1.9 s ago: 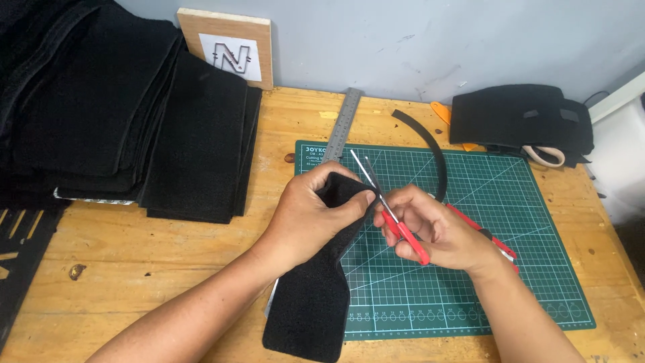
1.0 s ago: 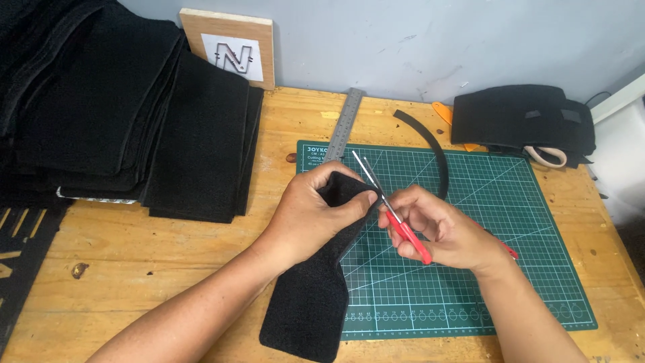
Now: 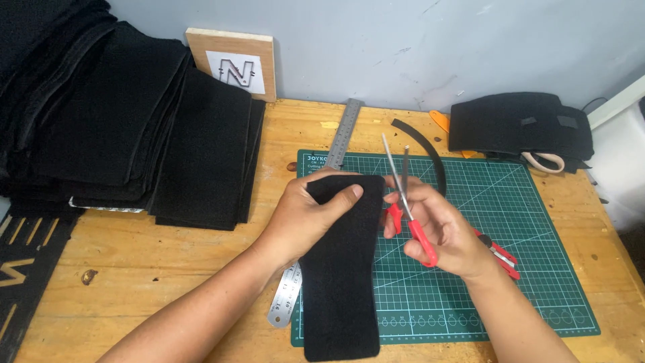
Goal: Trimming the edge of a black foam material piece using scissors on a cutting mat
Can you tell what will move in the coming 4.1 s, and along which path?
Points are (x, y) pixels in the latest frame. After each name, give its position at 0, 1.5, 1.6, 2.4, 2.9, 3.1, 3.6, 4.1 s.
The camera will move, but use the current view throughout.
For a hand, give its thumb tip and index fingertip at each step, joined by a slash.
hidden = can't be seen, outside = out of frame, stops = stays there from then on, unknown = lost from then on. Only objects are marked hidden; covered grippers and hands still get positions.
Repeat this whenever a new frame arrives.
black foam piece: (341, 266) (306, 268) (306, 268) (313, 269) stops
red-handled scissors: (406, 209) (382, 225) (383, 224) (388, 215) stops
left hand: (361, 188)/(365, 174) (356, 190)/(362, 189) (357, 187)/(366, 184) (362, 197)/(370, 197) (363, 201)/(371, 203) stops
right hand: (401, 250)/(390, 201) (388, 265)/(369, 232) (389, 264)/(370, 230) (390, 252)/(381, 219) (391, 256)/(381, 222) stops

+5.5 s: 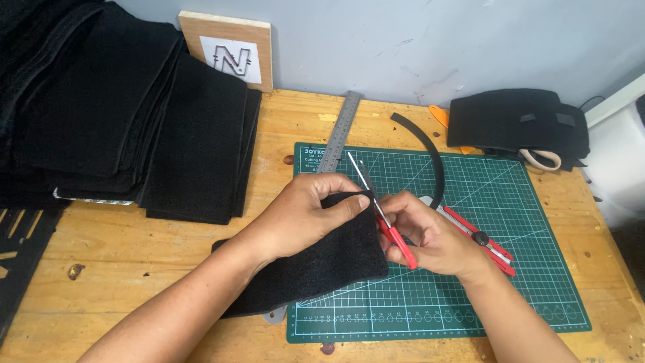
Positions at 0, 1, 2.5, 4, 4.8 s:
black foam piece: (307, 264) (297, 268) (291, 267) (294, 267) (302, 260)
red-handled scissors: (383, 216) (383, 223) (397, 219) (392, 231) (404, 204)
left hand: (362, 200)/(368, 204) (365, 210)/(371, 212) (365, 219)/(370, 218) (365, 219)/(373, 216) (366, 205)/(373, 203)
right hand: (385, 256)/(377, 222) (388, 265)/(378, 228) (406, 265)/(392, 230) (402, 275)/(385, 233) (399, 243)/(387, 209)

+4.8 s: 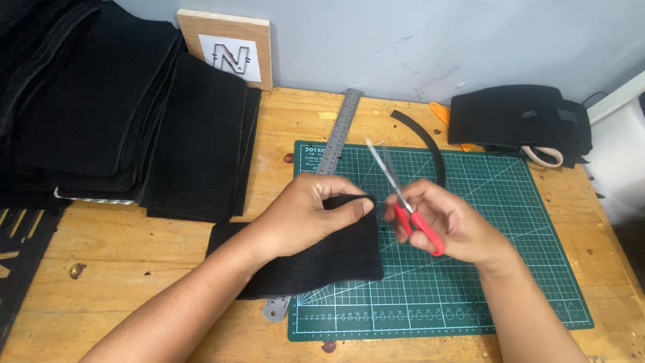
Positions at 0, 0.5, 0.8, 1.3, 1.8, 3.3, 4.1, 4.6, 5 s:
black foam piece: (302, 259) (320, 241) (321, 239) (339, 232) (341, 221) (345, 225) (325, 256) (314, 249) (313, 251)
red-handled scissors: (404, 203) (422, 199) (416, 202) (437, 166) (435, 172) (417, 176) (413, 196) (398, 198) (383, 208)
left hand: (366, 204)/(374, 202) (353, 167)/(358, 153) (349, 161)/(352, 148) (338, 160)/(342, 147) (328, 151)/(332, 139) (333, 151)/(336, 139) (356, 175)/(363, 167) (356, 176)/(358, 172) (350, 173)/(352, 174)
right hand: (400, 242)/(387, 208) (429, 247)/(403, 204) (416, 249)/(399, 201) (420, 194)/(420, 158) (422, 196)/(420, 162) (413, 204)/(399, 168) (412, 234)/(390, 188) (394, 236)/(378, 194) (387, 249)/(368, 208)

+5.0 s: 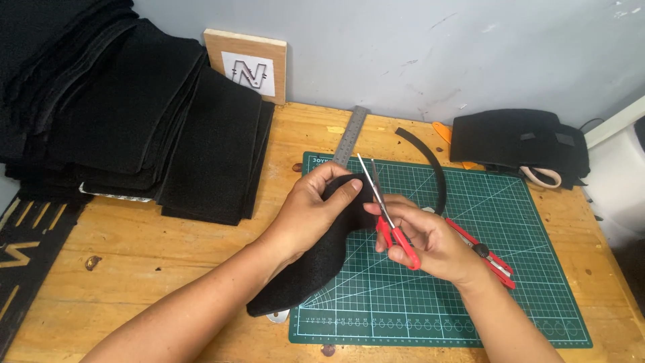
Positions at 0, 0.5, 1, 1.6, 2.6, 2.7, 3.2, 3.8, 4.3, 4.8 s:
red-handled scissors: (386, 216) (399, 209) (391, 214) (385, 215) stops
left hand: (356, 182)/(358, 183) (361, 189)/(359, 188) (363, 192)/(363, 191) (368, 195)/(368, 196) (367, 196)/(365, 199) (367, 196)/(365, 199) (366, 196)/(363, 199) (369, 199)/(366, 202) (371, 202)/(368, 203) (372, 203)/(368, 205)
right hand: (388, 255)/(371, 215) (395, 245)/(387, 202) (386, 248)/(376, 210) (382, 250)/(372, 213) (380, 251)/(373, 218) stops

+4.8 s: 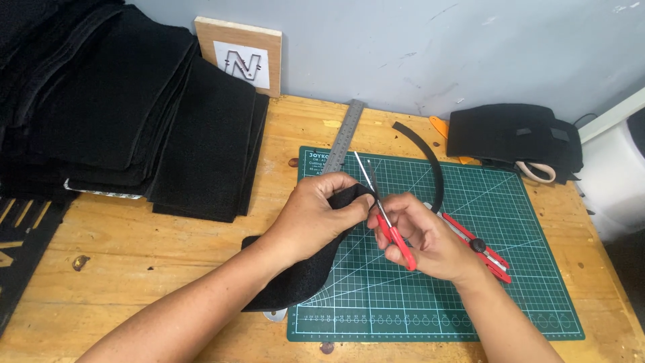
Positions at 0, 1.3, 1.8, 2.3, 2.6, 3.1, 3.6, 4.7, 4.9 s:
black foam piece: (309, 263) (307, 261) (306, 261) (305, 261) (308, 258) (317, 255) (329, 243) (350, 226) (350, 225)
red-handled scissors: (384, 215) (389, 216) (388, 216) (387, 215) (393, 208) (391, 210) (418, 194) (425, 181) (435, 174)
left hand: (370, 200)/(366, 201) (372, 198)/(375, 194) (372, 200)/(373, 196) (371, 199)/(372, 196) (369, 194)/(372, 191) (366, 186)/(367, 182) (363, 171)/(364, 167) (354, 171)/(352, 163) (349, 166)/(346, 160)
right hand: (381, 254)/(375, 217) (392, 256)/(382, 218) (389, 256)/(382, 221) (386, 256)/(379, 222) (386, 247)/(380, 215) (389, 250)/(382, 216) (409, 228)/(404, 188) (415, 213)/(411, 173) (423, 201)/(420, 161)

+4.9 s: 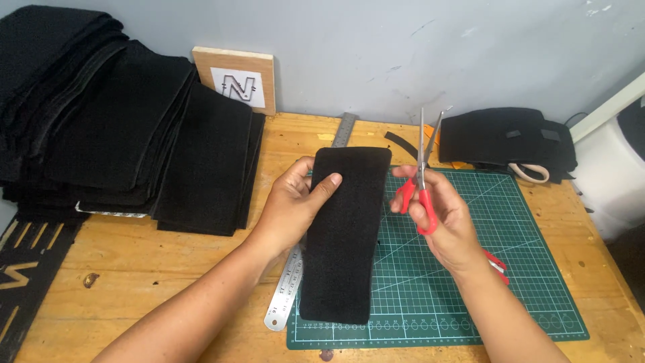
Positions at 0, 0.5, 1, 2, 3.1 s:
black foam piece: (344, 234) (338, 220) (343, 181) (323, 175) (331, 183)
red-handled scissors: (421, 180) (407, 189) (386, 199) (391, 200) (403, 181)
left hand: (340, 177)/(337, 171) (322, 165)/(320, 158) (332, 167)/(330, 154) (308, 151)/(305, 140) (317, 163)/(314, 146)
right hand: (410, 206)/(407, 169) (396, 212)/(393, 181) (380, 232)/(377, 197) (399, 222)/(381, 201) (393, 205)/(405, 183)

